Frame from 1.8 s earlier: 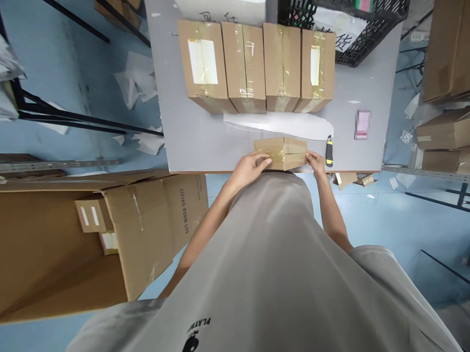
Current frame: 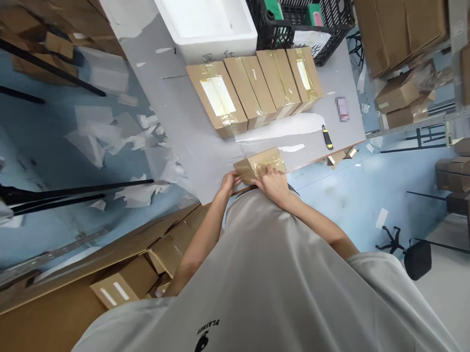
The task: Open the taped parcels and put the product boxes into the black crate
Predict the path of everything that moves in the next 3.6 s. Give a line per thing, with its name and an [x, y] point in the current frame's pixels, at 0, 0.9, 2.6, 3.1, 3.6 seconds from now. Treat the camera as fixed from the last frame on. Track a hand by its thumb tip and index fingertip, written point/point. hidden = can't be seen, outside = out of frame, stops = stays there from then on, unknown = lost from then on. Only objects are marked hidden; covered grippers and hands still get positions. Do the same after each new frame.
small taped cardboard parcel: [261, 165] [271, 157] stops
row of four taped cardboard parcels: [258, 88] [258, 88] [229, 90] stops
yellow and black utility knife: [327, 138] [327, 138] [327, 138] [325, 131] [304, 140]
left hand: [240, 169]/[241, 170] [262, 173]/[254, 165] [179, 122]/[170, 122] [237, 152]/[236, 159] [250, 151]/[253, 158]
right hand: [253, 180]/[257, 169] [291, 166]/[287, 164] [275, 92]/[279, 91] [320, 136]/[325, 132] [298, 143]/[299, 145]

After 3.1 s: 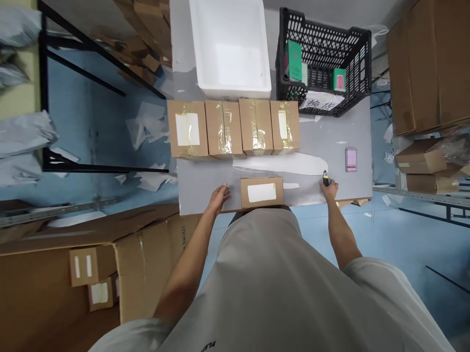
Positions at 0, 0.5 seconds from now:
yellow and black utility knife: [326, 180] [300, 184]
left hand: [229, 179]/[229, 184] [242, 182]/[246, 187]
right hand: [322, 182]/[329, 179] [296, 183]/[297, 185]

